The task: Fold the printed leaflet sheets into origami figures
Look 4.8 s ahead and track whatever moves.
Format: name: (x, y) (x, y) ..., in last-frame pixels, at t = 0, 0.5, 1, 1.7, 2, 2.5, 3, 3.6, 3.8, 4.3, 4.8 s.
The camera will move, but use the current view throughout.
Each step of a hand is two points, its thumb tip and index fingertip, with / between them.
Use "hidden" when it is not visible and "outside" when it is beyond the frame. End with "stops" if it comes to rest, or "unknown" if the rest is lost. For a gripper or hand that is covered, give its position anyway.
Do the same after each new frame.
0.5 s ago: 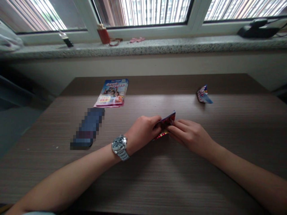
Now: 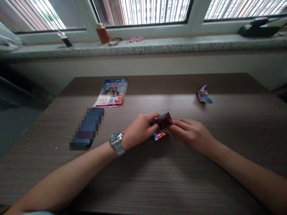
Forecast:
partly folded colourful leaflet sheet: (162, 125) (164, 124) (164, 123) (167, 125) (166, 129) (167, 129) (168, 129) (169, 129) (170, 130) (170, 130) (172, 130)
left hand: (157, 124)/(164, 123) (158, 123)/(168, 119) (160, 121)/(166, 113) (162, 122)/(168, 111) (163, 115)/(161, 120) (164, 119)/(162, 122) (164, 119)/(160, 123) (164, 117)/(161, 123) (166, 121)/(163, 125) (166, 121)/(163, 126) (166, 122)/(163, 127)
right hand: (172, 133)/(168, 131) (174, 131)/(170, 130) (177, 129)/(170, 125) (175, 123)/(171, 123) (173, 127)/(169, 126) (175, 124)/(171, 124) (174, 123)/(172, 125) (175, 124)/(172, 125) (176, 124)/(172, 124) stops

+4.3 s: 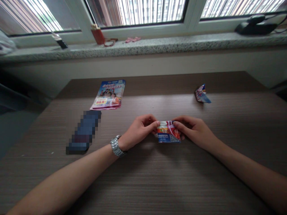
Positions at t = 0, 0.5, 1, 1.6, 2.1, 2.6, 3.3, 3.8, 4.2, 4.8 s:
partly folded colourful leaflet sheet: (168, 131) (170, 132) (167, 129) (165, 125) (166, 127) (167, 130) (165, 127) stops
left hand: (163, 123)/(160, 128) (163, 124)/(161, 129) (164, 124)/(161, 127) (162, 124)/(155, 122) (162, 126)/(160, 116) (163, 130)/(164, 124) (163, 130)/(162, 121) (162, 127)/(161, 125) (162, 127)/(164, 118) (163, 129)/(164, 121)
right hand: (173, 124)/(170, 125) (174, 124)/(170, 124) (175, 122)/(170, 121) (173, 126)/(169, 121) (174, 125)/(170, 120) (171, 127)/(168, 119) (168, 130)/(165, 116) (167, 129)/(164, 122) stops

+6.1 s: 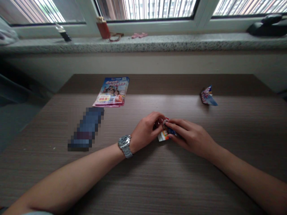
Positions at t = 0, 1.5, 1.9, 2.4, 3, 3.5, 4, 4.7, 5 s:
partly folded colourful leaflet sheet: (165, 130) (169, 128) (168, 127) (170, 126) (169, 126) (170, 129) (168, 127) stops
left hand: (164, 125)/(167, 122) (165, 135)/(173, 125) (165, 135)/(172, 125) (166, 131)/(172, 122) (165, 126)/(168, 119) (164, 131)/(172, 121) (166, 133)/(166, 121) (167, 132)/(163, 125) (168, 131)/(161, 126)
right hand: (171, 136)/(166, 125) (179, 130)/(171, 122) (179, 131)/(170, 124) (177, 131)/(172, 123) (180, 128)/(175, 124) (179, 124)/(172, 123) (178, 126)/(178, 127) (172, 131)/(172, 126) (171, 130)/(171, 127)

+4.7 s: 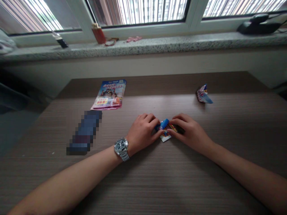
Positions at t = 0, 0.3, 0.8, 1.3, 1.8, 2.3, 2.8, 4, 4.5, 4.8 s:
left hand: (164, 131)/(160, 125) (165, 131)/(159, 126) (163, 129)/(159, 126) (164, 129)/(164, 121) (164, 128)/(164, 120) (165, 129)/(164, 121) (163, 128)/(163, 121) (161, 123)/(159, 126) stops
right hand: (169, 130)/(168, 125) (168, 130)/(168, 126) (167, 130)/(166, 124) (167, 129)/(165, 123) (169, 127)/(165, 122) (168, 129)/(163, 121) (170, 129)/(163, 123) (166, 134)/(161, 125) stops

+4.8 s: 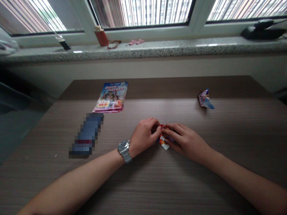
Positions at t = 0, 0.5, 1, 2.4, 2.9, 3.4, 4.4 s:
partly folded colourful leaflet sheet: (164, 136) (162, 136) (163, 133) (165, 130) (164, 130) stops
left hand: (161, 128)/(159, 131) (161, 127)/(160, 131) (163, 133)/(164, 127) (160, 136)/(167, 128) (159, 136)/(166, 128) (160, 135)/(166, 129) (159, 136)/(163, 124)
right hand: (167, 140)/(162, 133) (167, 142)/(160, 133) (168, 139)/(165, 132) (172, 135)/(166, 127) (172, 134)/(165, 125) (171, 135)/(165, 126) (162, 139)/(163, 119)

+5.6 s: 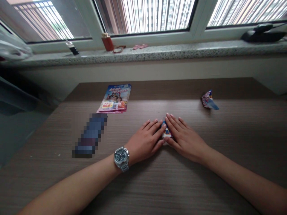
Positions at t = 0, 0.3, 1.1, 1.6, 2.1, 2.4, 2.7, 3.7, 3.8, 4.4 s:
left hand: (165, 143)/(168, 127) (164, 151)/(170, 134) (166, 158)/(172, 135) (168, 163)/(173, 137) (166, 163)/(174, 140) (165, 163)/(174, 140) (165, 163)/(175, 140) (169, 139)/(173, 129) (169, 138)/(172, 129) (166, 139)/(171, 129)
right hand: (165, 139)/(164, 120) (165, 139)/(164, 120) (170, 139)/(170, 120) (169, 140)/(165, 120) (167, 142)/(163, 122) (169, 140)/(168, 120) (170, 140)/(168, 121) (171, 139)/(169, 120) stops

